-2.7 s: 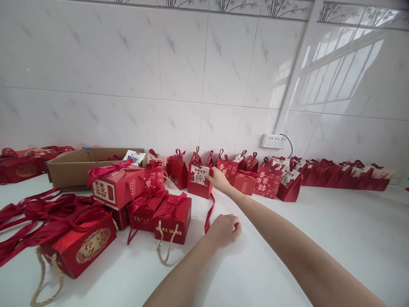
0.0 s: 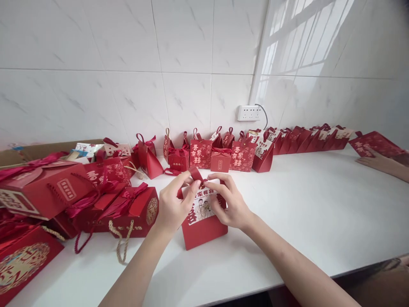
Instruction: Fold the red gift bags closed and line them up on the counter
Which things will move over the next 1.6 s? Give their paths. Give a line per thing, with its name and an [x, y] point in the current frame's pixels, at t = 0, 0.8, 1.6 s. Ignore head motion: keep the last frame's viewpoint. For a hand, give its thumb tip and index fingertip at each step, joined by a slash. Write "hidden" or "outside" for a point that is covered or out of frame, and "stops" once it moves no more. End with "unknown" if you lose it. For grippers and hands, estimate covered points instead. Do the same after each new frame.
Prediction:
left hand: [197, 182]/[196, 175] [202, 186]/[196, 180] [203, 190]/[198, 182]
right hand: [216, 195]/[205, 185] [209, 188]/[211, 183] [211, 186]/[212, 187]

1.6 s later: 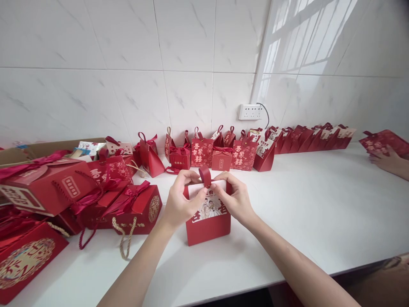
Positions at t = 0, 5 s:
red gift bag with white cartoon couple panel: [208, 213] [244, 212]
left hand: [204, 188]/[199, 180] [252, 235]/[239, 214]
right hand: [212, 184]/[213, 185] outside

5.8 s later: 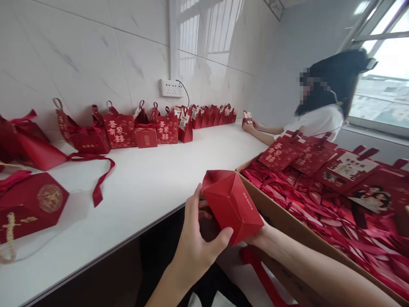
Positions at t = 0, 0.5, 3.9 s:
red gift bag with white cartoon couple panel: [231, 206] [257, 207] hidden
red hexagonal box with bow and gold rope handle: [27, 205] [27, 205] outside
left hand: [228, 228]/[200, 186] [242, 241]/[243, 214] [45, 208]/outside
right hand: [229, 192]/[219, 196] [249, 190]/[226, 200] [191, 227]/[184, 220]

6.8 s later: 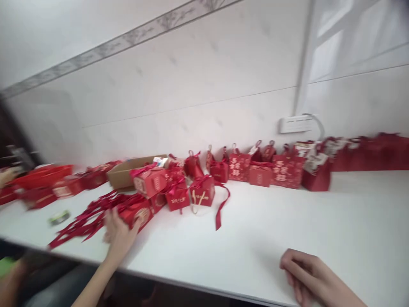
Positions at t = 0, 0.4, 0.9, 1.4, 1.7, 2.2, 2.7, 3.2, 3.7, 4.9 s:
red floral gift bag with gold characters: [239, 167] [239, 167] [239, 167] [236, 168] [239, 157] [261, 217] [261, 209] [263, 211] [268, 235] [255, 201]
left hand: [138, 216]/[113, 204] [221, 206]/[227, 198] [218, 199]/[222, 194] [219, 202]/[226, 202] [221, 201]/[227, 200] [241, 192]/[253, 203] [253, 205]/[250, 202] [261, 215]/[256, 204] [249, 198]/[255, 202] [234, 192]/[238, 194]
right hand: [280, 257]/[288, 279] [279, 252]/[281, 268] [250, 185]/[252, 189] [236, 159]/[239, 155] [249, 149]/[249, 148] [266, 183]/[268, 188] [273, 179]/[258, 182] [273, 176]/[273, 181] [259, 193]/[261, 194] unknown

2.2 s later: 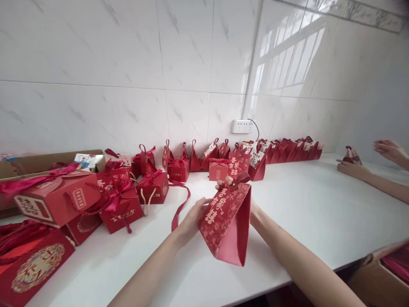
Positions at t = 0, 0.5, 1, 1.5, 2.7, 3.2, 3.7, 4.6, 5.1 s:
red floral gift bag with gold characters: [227, 220] [226, 210] [228, 212] [232, 235] [219, 202] [202, 217] [208, 211] [194, 168] [195, 164]
left hand: [206, 195]/[216, 204] [218, 208]/[214, 204] [225, 216]/[219, 205] [215, 202]/[219, 203] [197, 195]/[201, 197] unknown
right hand: [231, 184]/[230, 187] [235, 178]/[220, 182] [236, 176]/[235, 180] [220, 193]/[222, 193] unknown

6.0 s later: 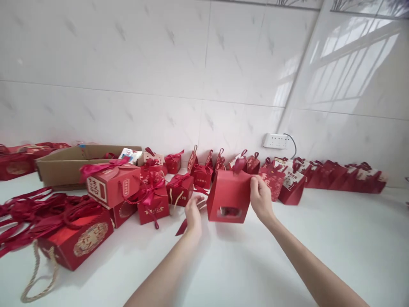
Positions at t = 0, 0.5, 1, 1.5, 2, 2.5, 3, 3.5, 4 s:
red gift bag with oval window: [229, 196] [229, 221] [230, 231] [235, 236] [236, 237] [238, 238] [238, 238] [239, 238] [235, 239]
left hand: [199, 197]/[203, 198] [227, 200]/[222, 196] [227, 198]/[226, 200] [232, 202]/[228, 202] [237, 211]/[231, 196] [235, 211]/[233, 213] [234, 211]/[233, 215] [235, 212]/[237, 213] [236, 213]/[240, 216]
right hand: [250, 177]/[247, 184] [242, 204]/[236, 205] [243, 213]/[239, 197] [241, 214]/[240, 210] [240, 210]/[240, 214] [243, 211]/[241, 213] [242, 211]/[241, 213] [235, 194]/[234, 195] [240, 195]/[240, 193]

